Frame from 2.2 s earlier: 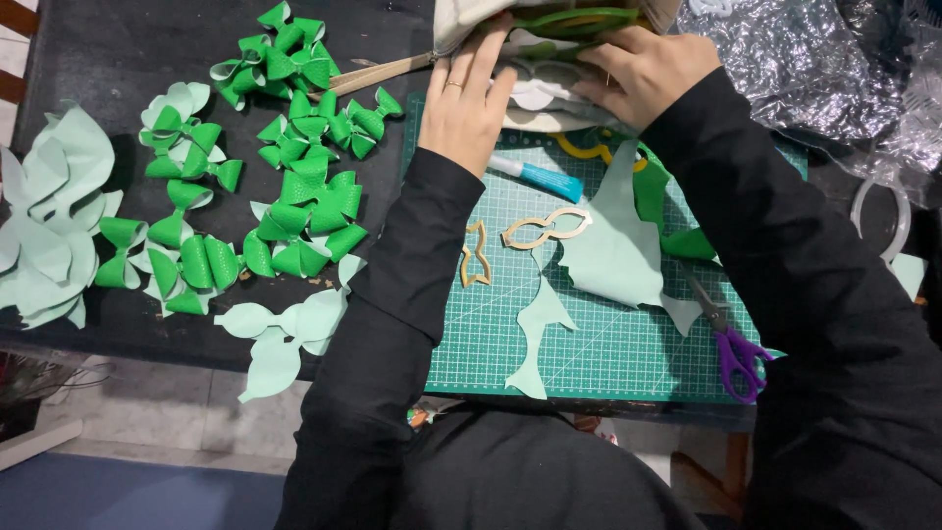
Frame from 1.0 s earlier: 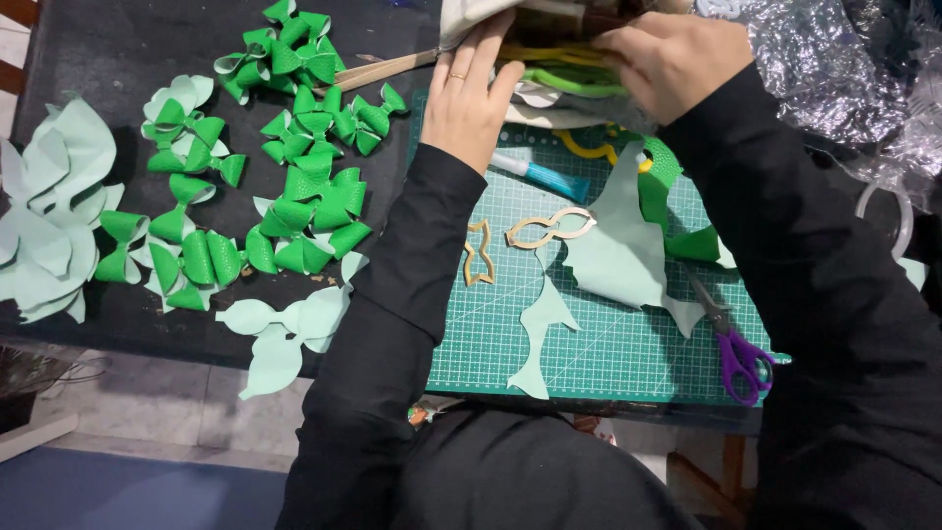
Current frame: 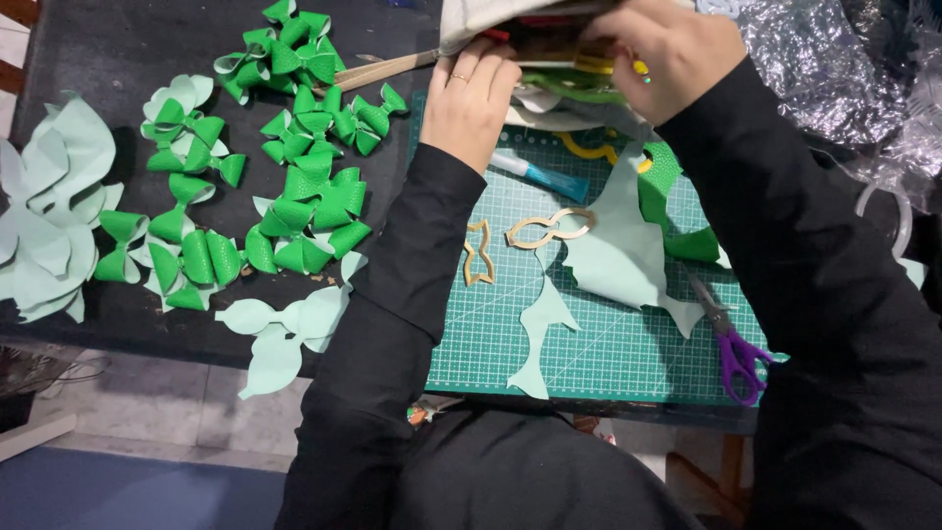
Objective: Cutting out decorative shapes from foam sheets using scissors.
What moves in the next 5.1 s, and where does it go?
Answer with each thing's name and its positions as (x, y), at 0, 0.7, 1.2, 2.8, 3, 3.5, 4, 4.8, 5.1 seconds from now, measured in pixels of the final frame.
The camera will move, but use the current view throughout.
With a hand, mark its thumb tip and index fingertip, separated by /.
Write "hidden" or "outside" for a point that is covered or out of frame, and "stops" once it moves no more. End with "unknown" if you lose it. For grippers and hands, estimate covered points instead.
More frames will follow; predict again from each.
long blue rectangular cutter: hidden hidden hidden hidden (528, 176) (487, 192) stops
tan double-oval bow cutter: (551, 228) (551, 228) (551, 228) (551, 228) (551, 228) (551, 228) (551, 228) (558, 350) (530, 360)
narrow mint foam scrap: (542, 319) (542, 319) (542, 319) (542, 319) (542, 319) (549, 324) (535, 334) (521, 360) (520, 357)
left hand: (503, 86)/(511, 64) (493, 72)/(516, 20) (490, 75)/(516, 26) (490, 51)/(476, 19) (512, 84)/(501, 61) (545, 398)/(545, 353) (500, 413)/(511, 378) (469, 389)/(472, 367) (472, 383)/(472, 359)
right hand: (623, 57)/(606, 35) (631, 44)/(625, 12) (647, 54)/(639, 41) unknown

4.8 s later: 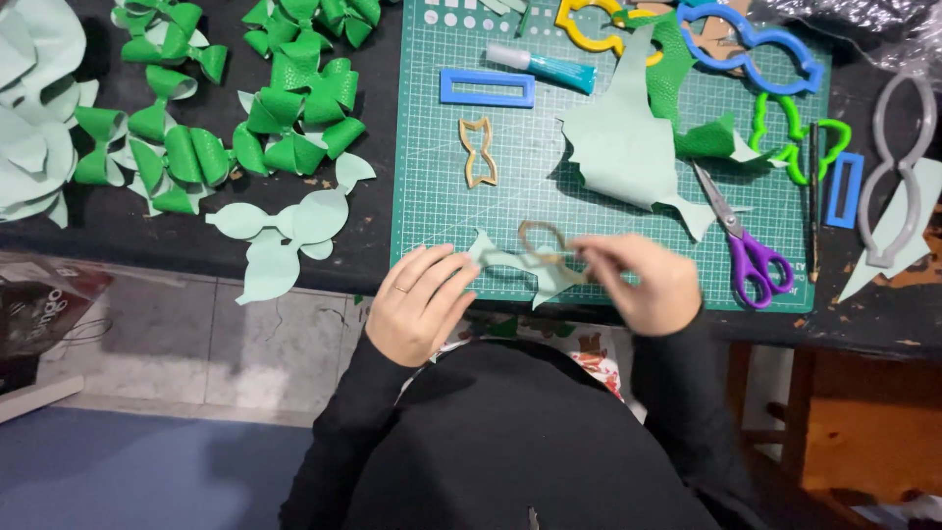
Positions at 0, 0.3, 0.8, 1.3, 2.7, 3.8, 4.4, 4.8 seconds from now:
tan double-oval bow cutter: (559, 252) (530, 263) (536, 265) (543, 267) (558, 191) stops
small tan notched bow cutter: (477, 152) (477, 152) (477, 152) (477, 152) (536, 263) (539, 263) stops
left hand: (468, 291)/(470, 264) (471, 287)/(471, 259) (473, 288)/(472, 262) (474, 288)/(474, 262) (472, 291)/(476, 259) (474, 293)/(475, 260) (549, 281)/(534, 233) (547, 281)/(534, 236)
right hand: (590, 249)/(580, 234) (564, 262)/(565, 236) (549, 281)/(572, 238) (556, 285)/(586, 242) (556, 283)/(575, 240) stops

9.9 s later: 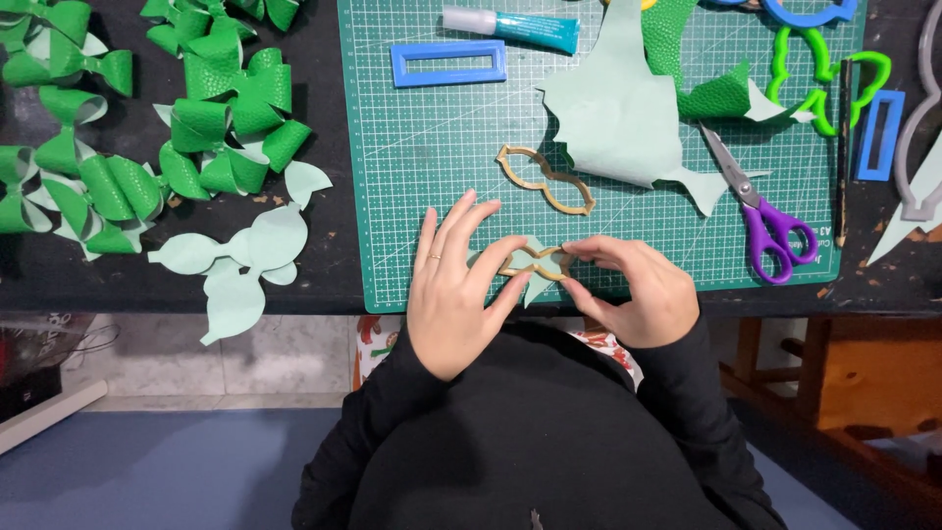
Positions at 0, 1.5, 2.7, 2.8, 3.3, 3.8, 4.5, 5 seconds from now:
small tan notched bow cutter: (534, 262) (562, 248) (671, 223) (669, 226) (669, 226) (669, 226) (669, 226) hidden
narrow mint foam scrap: (521, 261) (505, 261) (417, 129) (430, 126) (407, 149) stops
large mint and green foam sheet: (615, 115) (615, 115) (615, 115) (615, 115) (617, 97) (845, 24) (634, 199) (536, 188)
left hand: (526, 276)/(519, 242) (470, 297)/(458, 267) (457, 250)/(391, 164) (464, 245)/(402, 159) (493, 263)/(467, 191) (564, 270)/(551, 172) (579, 251)/(604, 227) (471, 197)/(518, 166)
right hand: (562, 281)/(580, 239) (588, 271)/(611, 238) (689, 238)/(727, 213) (685, 220)/(728, 187) (630, 157)/(709, 58) outside (778, 133)/(763, 7) (619, 296)/(659, 169)

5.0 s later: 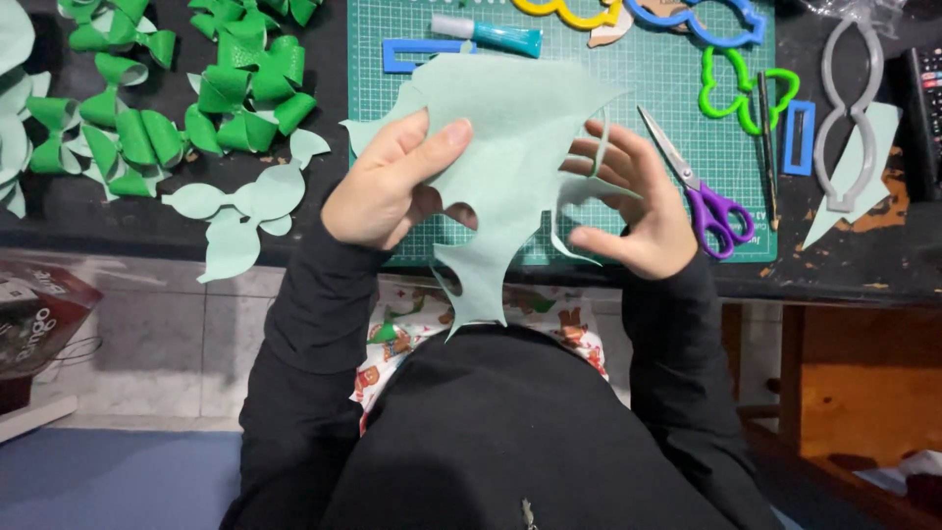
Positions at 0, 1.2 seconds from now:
large mint and green foam sheet: (505, 144) (435, 165)
left hand: (453, 135)/(490, 122) (432, 204)/(390, 123)
right hand: (577, 242)/(601, 138) (563, 169)/(554, 164)

